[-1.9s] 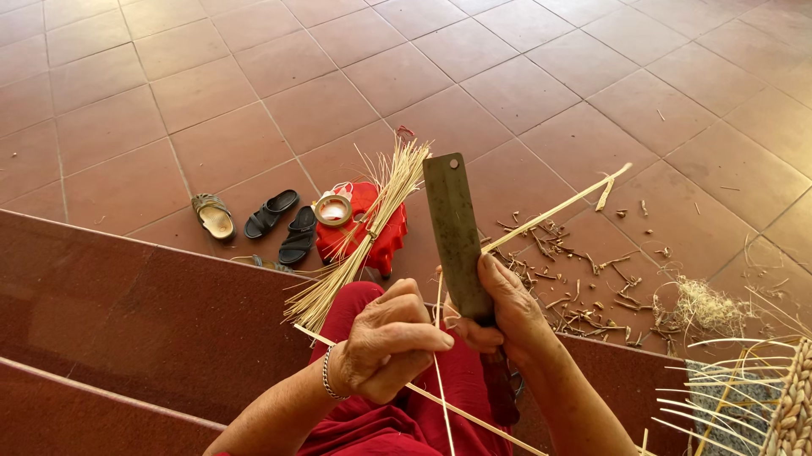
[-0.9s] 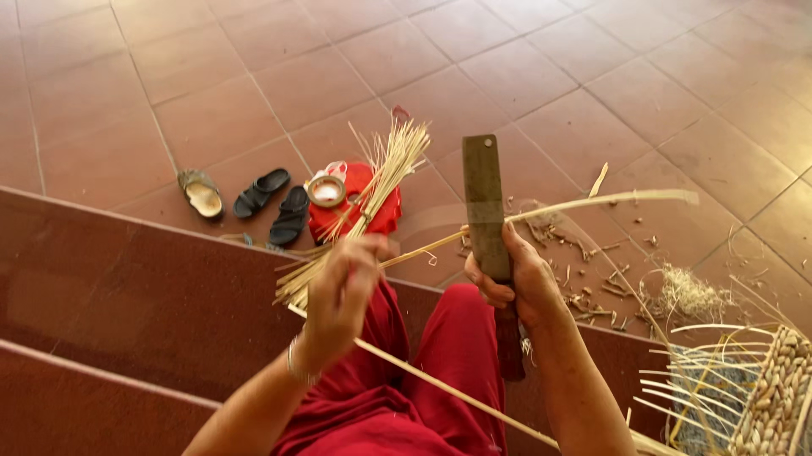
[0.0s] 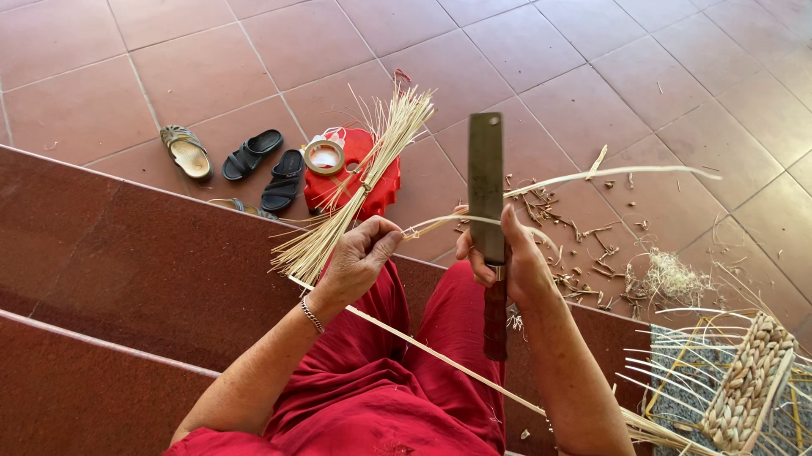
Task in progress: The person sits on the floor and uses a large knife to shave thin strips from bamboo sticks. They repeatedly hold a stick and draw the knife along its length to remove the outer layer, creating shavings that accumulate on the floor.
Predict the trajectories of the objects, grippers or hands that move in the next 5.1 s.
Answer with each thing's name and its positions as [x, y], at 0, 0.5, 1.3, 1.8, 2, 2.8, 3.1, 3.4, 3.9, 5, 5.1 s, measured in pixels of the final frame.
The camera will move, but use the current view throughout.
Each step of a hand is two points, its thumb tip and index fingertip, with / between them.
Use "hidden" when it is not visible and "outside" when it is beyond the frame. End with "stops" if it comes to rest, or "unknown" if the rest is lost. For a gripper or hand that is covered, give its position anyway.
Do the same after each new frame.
large knife with wooden handle: [488, 237] [508, 219] [531, 217] [570, 219] [534, 223] [507, 263] [479, 288] [437, 303] [436, 305] [486, 274] [492, 271]
split bamboo strip: [539, 185] [499, 198] [514, 204] [554, 206] [570, 177] [453, 166] [433, 204] [463, 228] [480, 226] [489, 229] [464, 243]
left hand: [397, 237]/[401, 240] [408, 251]/[409, 245] [387, 223]/[384, 225] [407, 217]/[405, 177] [455, 241]/[450, 203] [394, 227]/[401, 226] [390, 237]/[394, 238] [403, 268]/[411, 260] [397, 280]/[405, 273] [352, 301]/[361, 290] [343, 302]/[353, 291]
right hand: [515, 205]/[464, 212] [485, 213]/[476, 223] [509, 210]/[498, 213] [543, 212]/[535, 214] [510, 221]/[503, 224] [498, 249]/[495, 240] [466, 262]/[459, 242] [435, 275]/[424, 251] [434, 280]/[428, 262] [487, 247]/[486, 232] [494, 244]/[494, 228]

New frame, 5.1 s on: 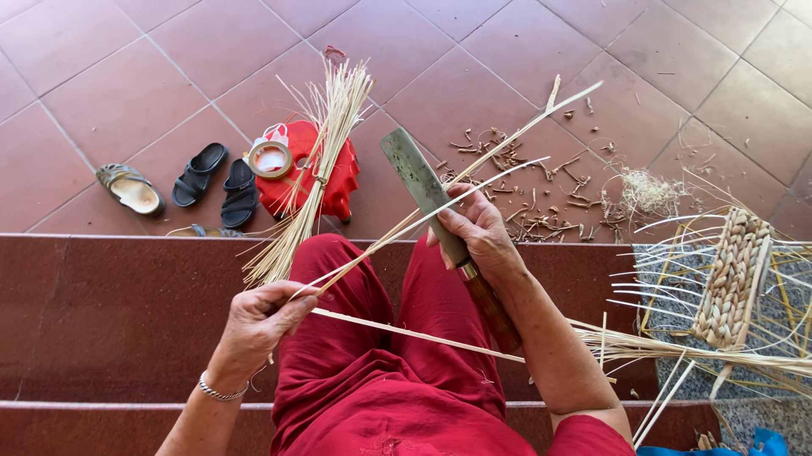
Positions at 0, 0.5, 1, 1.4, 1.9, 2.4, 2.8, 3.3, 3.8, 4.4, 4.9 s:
large knife with wooden handle: [450, 237] [481, 220] [518, 208] [557, 204] [547, 225] [413, 271] [407, 289] [411, 296] [518, 254] [582, 221] [567, 211]
split bamboo strip: [416, 214] [408, 219] [383, 226] [373, 237] [343, 182] [444, 182] [435, 169] [401, 126] [263, 113] [287, 98] [116, 199]
left hand: [308, 304]/[316, 291] [270, 311]/[278, 300] [227, 310]/[238, 302] [221, 301]/[232, 295] [288, 241]/[297, 240] [341, 249]/[351, 250] [350, 244]/[359, 254] [357, 207]/[369, 211] [302, 154]/[310, 151] [291, 148]/[305, 146] [114, 251]/[118, 248]
right hand: [445, 209]/[443, 192] [477, 190]/[475, 174] [519, 173]/[518, 160] [565, 163]/[562, 154] [550, 201]/[540, 186] [404, 255]/[404, 194] [401, 272]/[381, 236] [401, 282]/[378, 252] [519, 227]/[509, 193] [589, 185]/[613, 161] [563, 182]/[570, 159]

